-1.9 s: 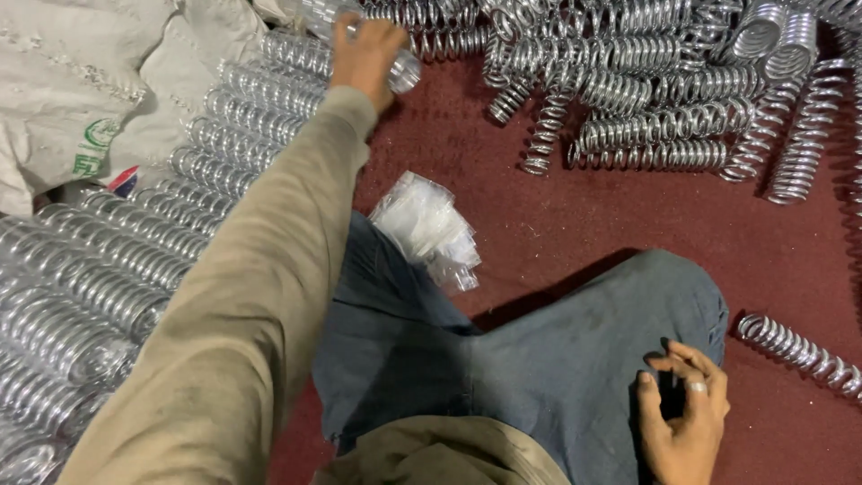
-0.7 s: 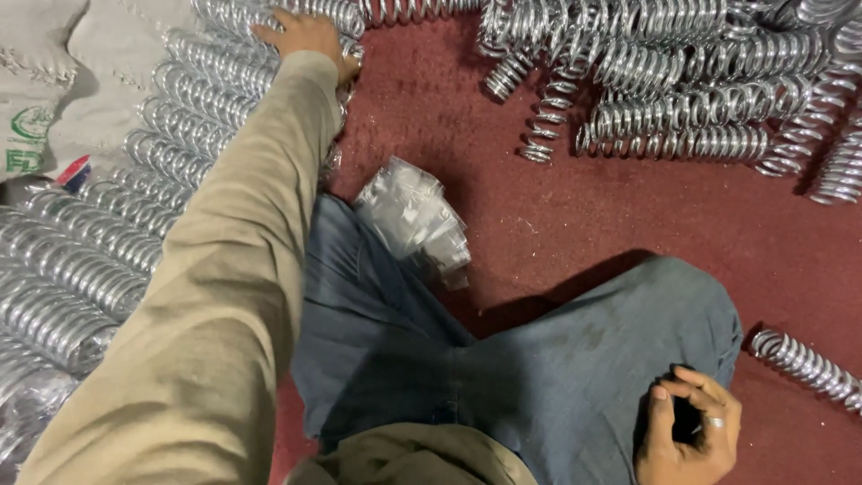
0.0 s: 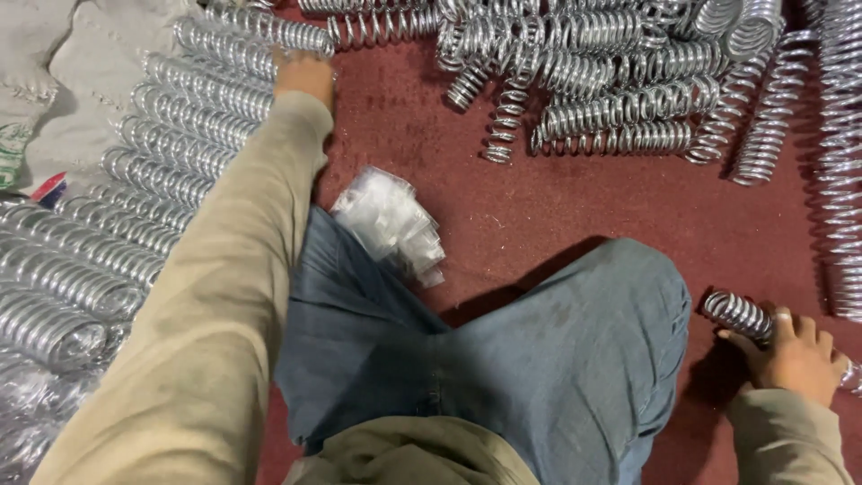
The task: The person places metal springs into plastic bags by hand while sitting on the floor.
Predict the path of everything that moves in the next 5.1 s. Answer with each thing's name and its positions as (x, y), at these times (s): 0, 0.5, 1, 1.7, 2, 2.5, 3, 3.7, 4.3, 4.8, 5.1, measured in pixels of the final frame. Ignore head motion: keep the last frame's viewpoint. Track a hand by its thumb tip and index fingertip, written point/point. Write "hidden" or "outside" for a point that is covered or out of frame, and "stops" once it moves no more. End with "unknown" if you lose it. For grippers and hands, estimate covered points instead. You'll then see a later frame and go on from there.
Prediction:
metal spring in clear bag: (248, 54) (215, 96) stops
metal coil spring: (781, 337) (727, 267) (542, 235) (459, 261) (469, 249) stops
clear plastic bag: hidden hidden (380, 212) (314, 370) (365, 393) (376, 460) (397, 448) (520, 321) (449, 201) (456, 203) (462, 231)
left hand: (335, 107)/(325, 68) (339, 200)/(336, 192) (331, 187)/(339, 183) (354, 315)/(353, 306) (377, 367)/(378, 345) (380, 368)/(419, 332) (424, 348)/(440, 373) (471, 223)/(476, 228) (443, 211)/(449, 220) (439, 216)/(441, 231) (455, 252)/(451, 244)
right hand: (719, 332)/(774, 307) (712, 296)/(733, 257) (545, 273)/(549, 227) (411, 284)/(430, 252) (418, 358)/(427, 336) (471, 343)/(472, 336) (467, 347)/(467, 352) (494, 239)/(502, 234) (495, 271)/(517, 252) (521, 241)/(540, 234) (519, 235)/(528, 232)

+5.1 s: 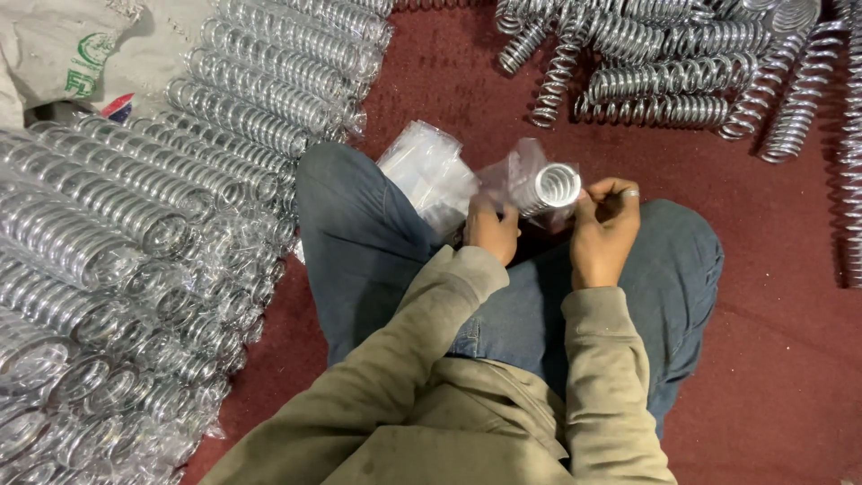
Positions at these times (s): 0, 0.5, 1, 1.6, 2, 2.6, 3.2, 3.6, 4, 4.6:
metal coil spring: (547, 190) (547, 190) (542, 198) (485, 271) (508, 287) (196, 98) (211, 120) stops
clear plastic bag: (531, 182) (554, 177) (548, 187) (488, 268) (510, 286) (197, 98) (211, 120) stops
metal coil spring: (558, 81) (558, 81) (558, 81) (558, 81) (558, 81) (558, 81) (540, 77) (524, 130) (510, 202) (523, 196)
clear plastic bag: hidden hidden hidden hidden hidden hidden hidden (424, 154) (407, 102) (476, 250)
left hand: (512, 209)/(506, 204) (490, 224)/(487, 205) (535, 229)/(519, 192) (532, 272)/(541, 233) (550, 294)/(562, 258) (281, 157)/(276, 115) (388, 178)/(381, 166) (414, 146)/(402, 136) (382, 102)/(391, 70) (480, 218)/(480, 212)
right hand: (580, 191)/(592, 187) (544, 219)/(551, 208) (533, 239)/(539, 210) (501, 270)/(501, 263) (556, 276)/(545, 228) (541, 268)/(551, 256) (520, 147)/(534, 115) (505, 149)/(542, 143) (500, 177)/(532, 180) (496, 222)/(500, 215)

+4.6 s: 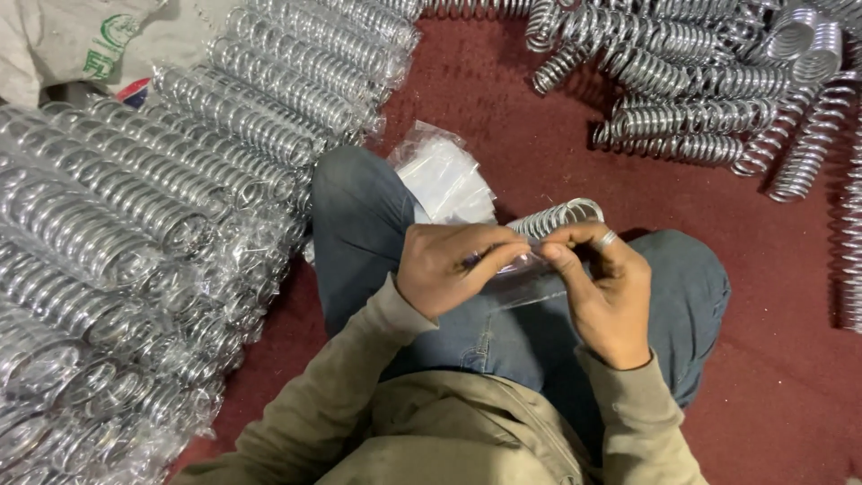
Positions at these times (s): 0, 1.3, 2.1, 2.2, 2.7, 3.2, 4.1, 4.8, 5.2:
metal coil spring: (555, 222) (555, 222) (555, 222) (555, 222) (555, 222) (541, 177) (545, 233) (253, 64) (260, 54)
clear plastic bag: (519, 273) (511, 365) (566, 226) (558, 224) (559, 209) (543, 166) (544, 233) (253, 65) (260, 54)
left hand: (529, 241)/(531, 235) (537, 307)/(547, 318) (548, 187)/(549, 191) (533, 195)/(533, 195) (510, 206)/(512, 197) (542, 229)/(513, 207) (550, 253)/(558, 218) (326, 91)/(298, 50) (354, 95)/(360, 80)
right hand: (541, 245)/(545, 237) (585, 297)/(587, 310) (583, 196)/(570, 201) (561, 206)/(552, 207) (559, 208)/(567, 190) (510, 259)/(542, 217) (577, 254)/(604, 225) (550, 189)/(555, 172) outside

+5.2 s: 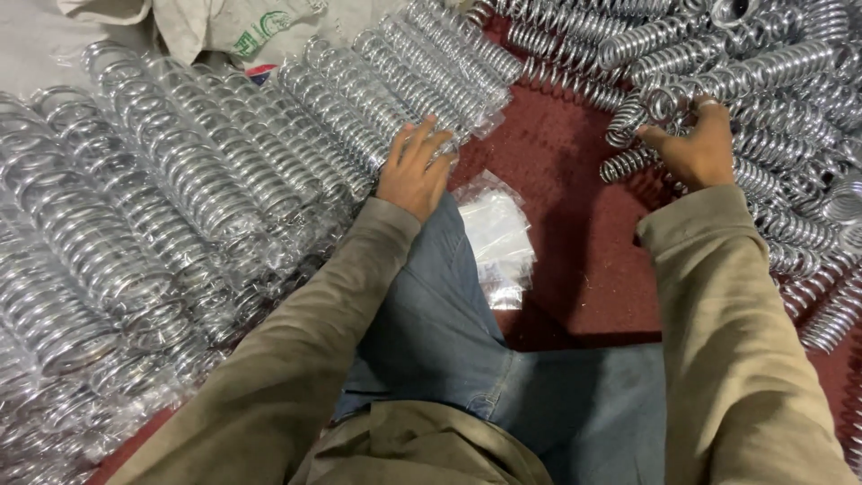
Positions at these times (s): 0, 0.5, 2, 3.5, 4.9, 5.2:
metal coil spring: (677, 110) (643, 282) (611, 319) stops
clear plastic bag: hidden (493, 212) (561, 377) (587, 319) (589, 359) (670, 290)
left hand: (442, 164)/(452, 154) (484, 179)/(474, 171) (597, 319)/(595, 332) (572, 299)/(565, 297) (548, 309)/(546, 310) (567, 313)/(562, 315)
right hand: (642, 125)/(687, 105) (666, 252)/(678, 284) (622, 373)/(613, 376) (613, 295)/(607, 284) (631, 327)/(637, 316) (688, 323)/(675, 314)

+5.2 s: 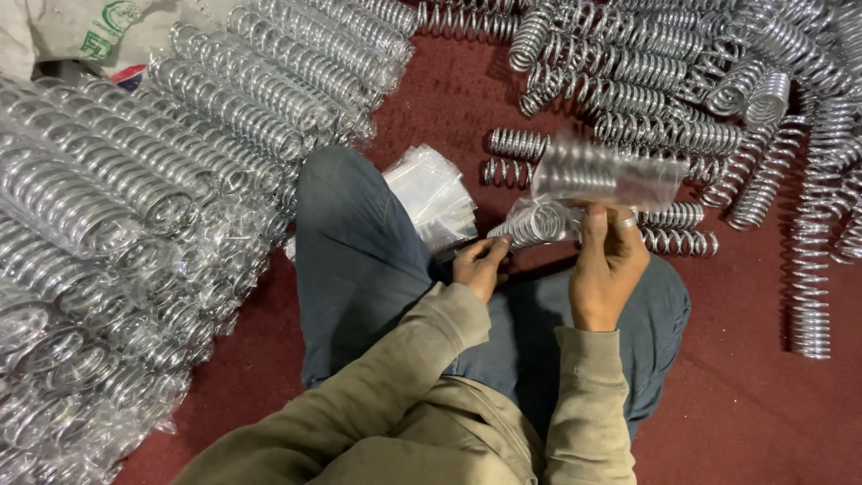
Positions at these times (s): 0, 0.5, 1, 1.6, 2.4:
metal coil spring: (531, 225) (531, 225) (539, 235) (533, 303) (551, 325)
clear plastic bag: (586, 186) (567, 202) (551, 224) (529, 306) (550, 310)
left hand: (508, 239)/(506, 243) (492, 243)/(495, 246) (523, 255)/(516, 219) (531, 327)/(533, 291) (558, 325)/(559, 287)
right hand: (591, 203)/(581, 200) (616, 212)/(611, 216) (534, 269)/(531, 242) (573, 262)/(552, 258) (593, 285)/(581, 273)

